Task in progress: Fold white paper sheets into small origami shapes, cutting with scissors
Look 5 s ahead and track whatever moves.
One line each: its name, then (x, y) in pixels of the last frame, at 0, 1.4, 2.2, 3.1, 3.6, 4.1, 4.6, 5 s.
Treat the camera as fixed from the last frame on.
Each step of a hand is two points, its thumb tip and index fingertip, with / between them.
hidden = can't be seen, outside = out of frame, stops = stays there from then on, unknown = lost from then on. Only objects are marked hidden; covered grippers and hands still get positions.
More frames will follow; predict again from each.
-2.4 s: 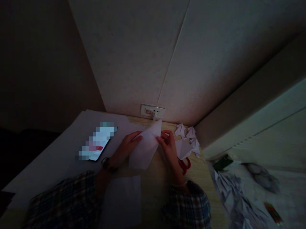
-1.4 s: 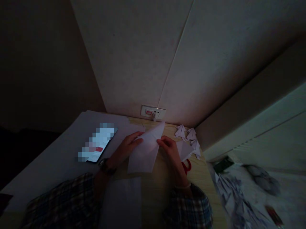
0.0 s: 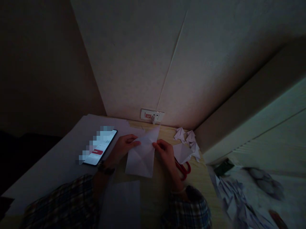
creased white paper sheet: (142, 154) (139, 161) (144, 146) (145, 140) (145, 146) (147, 145) (147, 144) (146, 142)
left hand: (143, 142)/(140, 142) (141, 139)/(141, 136) (137, 135)/(137, 138) (138, 136)/(136, 138) (138, 136)/(137, 138) (139, 137)/(140, 137) (138, 136)/(138, 136) (137, 135)/(136, 139)
right hand: (153, 144)/(153, 148) (147, 149)/(151, 155) (155, 143)/(155, 144) unknown

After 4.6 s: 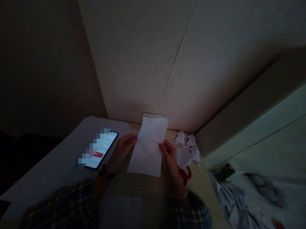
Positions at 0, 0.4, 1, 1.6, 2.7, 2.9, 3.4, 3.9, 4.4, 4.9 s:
creased white paper sheet: (148, 146) (147, 144) (148, 146) (146, 152) (143, 153) (143, 156) (145, 159) (146, 160) (145, 160) (142, 168)
left hand: (140, 139)/(139, 138) (139, 138)/(138, 142) (139, 138)/(140, 136) (141, 140)/(141, 137) (143, 139)/(141, 140) (144, 141)/(143, 142) (146, 143)/(146, 144) (147, 147)/(146, 148) (147, 149)/(146, 149) (145, 150)/(143, 151)

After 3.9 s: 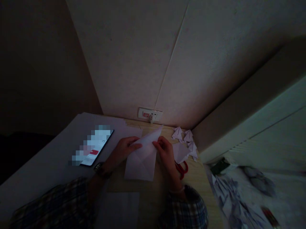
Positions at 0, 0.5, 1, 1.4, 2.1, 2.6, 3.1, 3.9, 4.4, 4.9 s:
creased white paper sheet: (142, 156) (142, 156) (138, 164) (136, 164) (132, 170) (131, 170) (131, 170) (132, 170) (133, 168) (135, 165)
left hand: (144, 144)/(143, 144) (144, 145)/(142, 146) (142, 147)/(139, 148) (142, 145)/(140, 142) (135, 135)/(133, 135) (133, 134)/(133, 134) (131, 134)/(132, 133) (129, 131)/(130, 132) (133, 133)/(135, 133) unknown
right hand: (153, 142)/(155, 144) (150, 143)/(152, 147) (145, 149)/(147, 152) (142, 150)/(146, 154) (139, 152)/(143, 158) (138, 153)/(143, 159) (137, 154)/(142, 159) (138, 153)/(141, 159) (139, 151)/(143, 158) (142, 149)/(145, 155)

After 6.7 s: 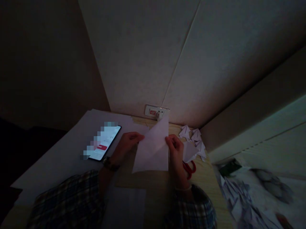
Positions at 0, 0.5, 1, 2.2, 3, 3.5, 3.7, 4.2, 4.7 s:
creased white paper sheet: (153, 148) (152, 147) (149, 149) (142, 163) (145, 155) (169, 143) (170, 142) (156, 154) (148, 158)
small flat white paper piece: (125, 207) (125, 207) (125, 207) (125, 207) (125, 207) (132, 219) (147, 183) hidden hidden
left hand: (146, 137)/(145, 141) (145, 137)/(145, 139) (145, 138)/(145, 141) (148, 139)/(143, 145) (138, 128)/(141, 132) (134, 214)/(153, 165) (140, 171)/(148, 144) (146, 133)/(149, 134) (147, 140)/(147, 143)
right hand: (165, 138)/(166, 143) (165, 138)/(166, 142) (160, 139)/(161, 143) (149, 148)/(147, 147) (153, 144)/(152, 144) (177, 137)/(176, 136) (178, 137)/(176, 135) (164, 140)/(163, 138) (154, 144)/(153, 141)

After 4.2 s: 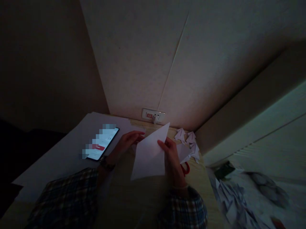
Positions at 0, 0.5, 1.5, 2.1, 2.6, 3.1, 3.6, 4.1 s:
creased white paper sheet: (151, 155) (143, 158) (141, 167) (143, 167) (143, 169) stops
left hand: (142, 134)/(145, 135) (142, 141)/(143, 144) (145, 145)/(142, 149) (147, 147)/(143, 151) stops
right hand: (159, 141)/(158, 139) (150, 144)/(149, 142) (148, 146)/(148, 144) (149, 145)/(151, 144) (150, 144)/(151, 143) (151, 144)/(153, 144) (154, 144)/(154, 142) (150, 145)/(150, 145)

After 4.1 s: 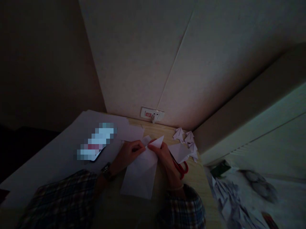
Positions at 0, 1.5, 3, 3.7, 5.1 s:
creased white paper sheet: (142, 170) (141, 174) (145, 148) (148, 152) (145, 151)
left hand: (146, 148)/(143, 151) (147, 150)/(144, 154) (142, 141)/(141, 134) (145, 145)/(145, 140) (140, 137)/(136, 147)
right hand: (149, 144)/(149, 144) (168, 138)/(169, 141) unknown

